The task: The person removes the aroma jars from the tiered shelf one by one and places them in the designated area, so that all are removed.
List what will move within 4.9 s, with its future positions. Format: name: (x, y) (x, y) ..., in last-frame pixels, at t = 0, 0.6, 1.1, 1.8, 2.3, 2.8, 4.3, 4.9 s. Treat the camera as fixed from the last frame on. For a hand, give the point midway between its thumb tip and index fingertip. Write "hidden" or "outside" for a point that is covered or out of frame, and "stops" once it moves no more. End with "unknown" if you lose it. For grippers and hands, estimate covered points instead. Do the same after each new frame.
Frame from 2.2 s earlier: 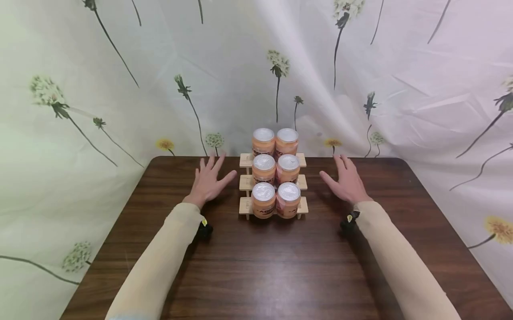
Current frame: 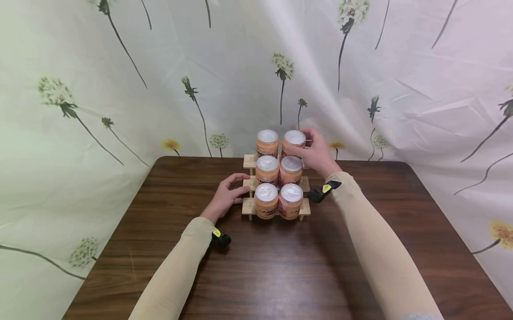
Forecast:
orange aroma jar with silver lid: (293, 143) (309, 146) (324, 150) (323, 168) (321, 173) stops
right hand: (281, 140) (298, 138) (313, 143) (313, 160) (311, 166) (310, 167) (265, 135) (252, 140)

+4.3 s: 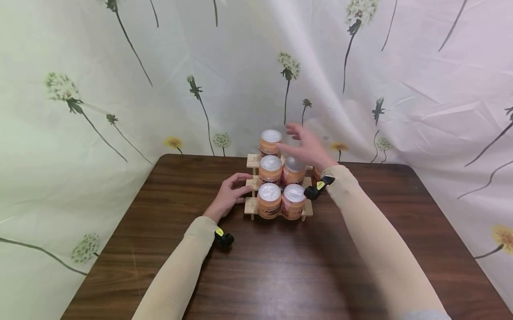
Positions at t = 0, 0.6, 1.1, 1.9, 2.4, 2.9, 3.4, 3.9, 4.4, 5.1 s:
orange aroma jar with silver lid: (271, 143) (271, 143) (273, 143) (294, 133) (316, 134) (337, 146) (352, 154) (350, 167) (348, 175) (348, 176)
right hand: (269, 135) (256, 140) (259, 140) (281, 124) (303, 124) (324, 134) (341, 144) (338, 159) (335, 166) (336, 167)

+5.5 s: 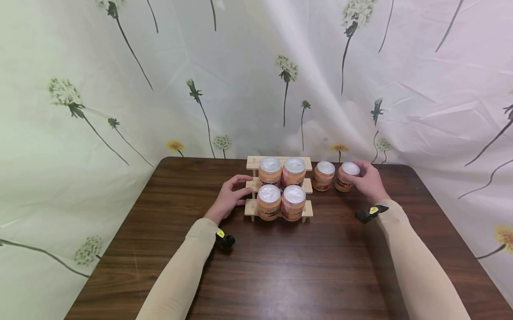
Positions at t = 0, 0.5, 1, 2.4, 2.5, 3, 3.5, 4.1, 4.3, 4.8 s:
orange aroma jar with silver lid: (293, 172) (293, 172) (293, 172) (297, 172) (298, 172) (309, 170) (323, 173) (332, 181) (331, 186) (328, 194)
right hand: (336, 168) (327, 155) (293, 159) (283, 167) (284, 166) (297, 161) (311, 162) (320, 172) (319, 177) (315, 187)

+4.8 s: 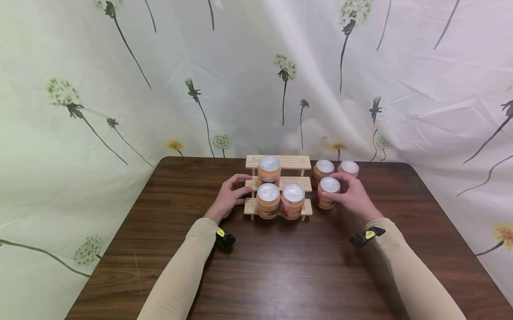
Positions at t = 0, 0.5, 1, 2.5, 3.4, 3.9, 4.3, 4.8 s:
orange aroma jar with silver lid: (269, 170) (269, 170) (269, 170) (269, 169) (272, 170) (275, 169) (278, 167) (288, 163)
right hand: (315, 186) (315, 186) (315, 183) (257, 166) (258, 167) (261, 165) (265, 161) (275, 155)

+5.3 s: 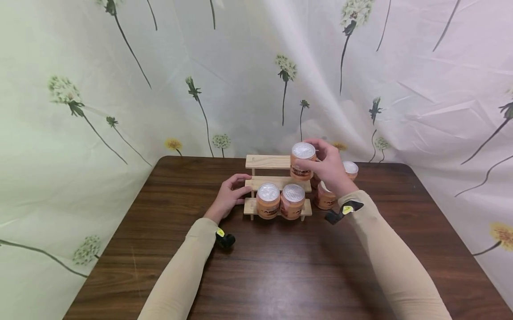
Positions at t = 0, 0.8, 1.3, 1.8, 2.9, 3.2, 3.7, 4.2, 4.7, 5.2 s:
orange aroma jar with silver lid: (302, 161) (334, 165) (348, 170) (357, 174) (354, 193) (354, 193) (354, 193) (354, 187) stops
right hand: (288, 152) (318, 155) (333, 161) (343, 166) (341, 185) (340, 185) (340, 184) (341, 174) (308, 181) (284, 193)

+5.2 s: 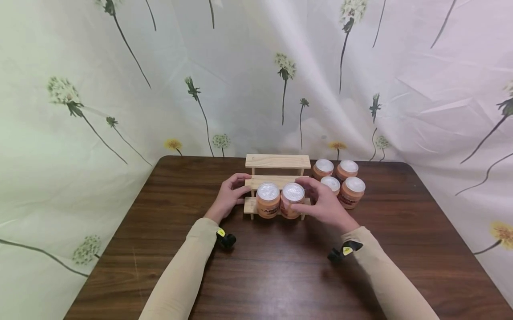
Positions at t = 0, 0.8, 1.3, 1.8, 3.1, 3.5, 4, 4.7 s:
orange aroma jar with silver lid: (292, 201) (293, 202) (294, 203) (298, 203) (326, 205) (332, 206) (333, 211) (332, 213)
right hand: (284, 193) (281, 195) (282, 196) (285, 196) (315, 198) (321, 198) (323, 203) (321, 206)

